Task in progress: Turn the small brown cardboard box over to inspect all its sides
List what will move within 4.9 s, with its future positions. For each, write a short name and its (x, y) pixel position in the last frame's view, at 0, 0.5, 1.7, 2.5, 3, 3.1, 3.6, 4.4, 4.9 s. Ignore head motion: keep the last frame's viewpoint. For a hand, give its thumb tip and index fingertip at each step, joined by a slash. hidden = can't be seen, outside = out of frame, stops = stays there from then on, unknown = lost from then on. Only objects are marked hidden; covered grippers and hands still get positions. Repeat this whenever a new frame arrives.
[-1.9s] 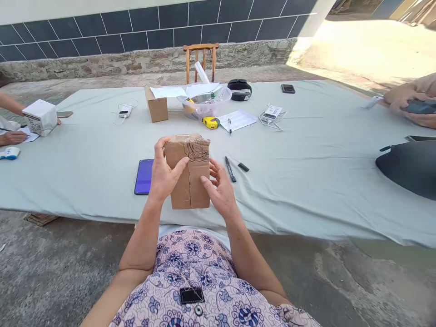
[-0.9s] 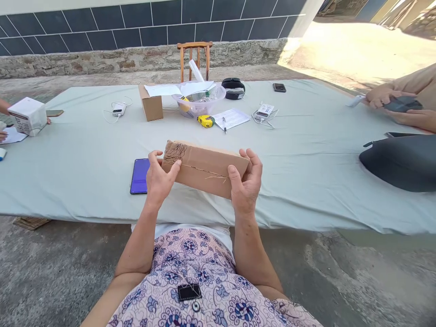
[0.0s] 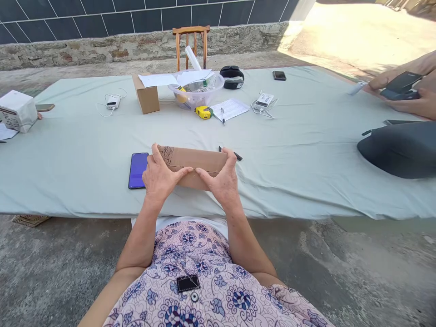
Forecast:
small brown cardboard box: (193, 167) (189, 165) (189, 154) (186, 155) (194, 171) (193, 171) (197, 143) (189, 142) (178, 156)
left hand: (188, 167)/(154, 144) (174, 160)/(152, 141) (162, 149)/(153, 149) (156, 152)/(144, 142) (161, 153)/(162, 149) (161, 153)/(163, 152) (162, 150)/(173, 154) (157, 153)/(155, 152) (148, 161)/(142, 145)
right hand: (198, 169)/(220, 147) (211, 166)/(216, 146) (224, 161)/(222, 158) (193, 178)/(230, 142) (232, 159)/(222, 157) (230, 160)/(221, 156) (213, 168)/(228, 139) (196, 178)/(231, 142) (229, 162)/(223, 145)

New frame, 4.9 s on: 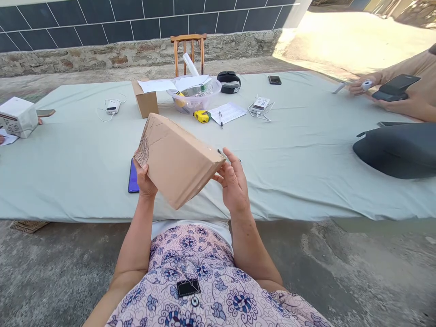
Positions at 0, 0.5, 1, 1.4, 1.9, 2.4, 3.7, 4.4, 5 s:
small brown cardboard box: (177, 160) (184, 157) (183, 163) (191, 190) (188, 187) (172, 166) (188, 160) (216, 139) (189, 146)
left hand: (148, 164)/(142, 149) (164, 160)/(149, 143) (164, 169)/(163, 144) (168, 197)/(175, 160) (165, 190)/(176, 155) (149, 166)/(161, 151) (180, 168)/(159, 135) (178, 170)/(179, 153) (196, 178)/(157, 142)
right hand: (227, 165)/(221, 148) (205, 173)/(210, 159) (202, 176)/(206, 167) (228, 169)/(222, 165) (221, 173)/(220, 158) (199, 192)/(200, 155) (210, 179)/(207, 149) (230, 162)/(232, 142) (185, 184)/(212, 146)

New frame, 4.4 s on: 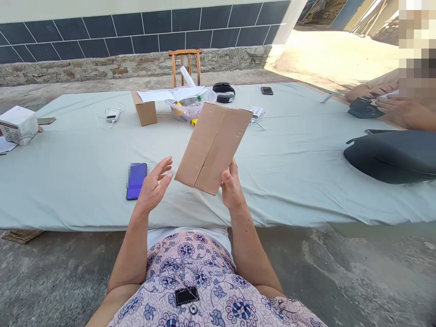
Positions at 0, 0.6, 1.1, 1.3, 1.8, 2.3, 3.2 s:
small brown cardboard box: (213, 147) (187, 153) (199, 157) (200, 161) (196, 160) (196, 187) (182, 172)
left hand: (177, 177)/(177, 160) (194, 185)/(157, 149) (187, 191)/(165, 148) (183, 191)/(168, 150) (175, 194)/(158, 149) (160, 196)/(168, 160) (156, 169)/(166, 164)
right hand: (226, 169)/(228, 149) (183, 191)/(210, 154) (228, 184)/(251, 150) (220, 179)/(243, 150) (235, 168)/(234, 158) (239, 181)/(237, 166) (204, 181)/(211, 159)

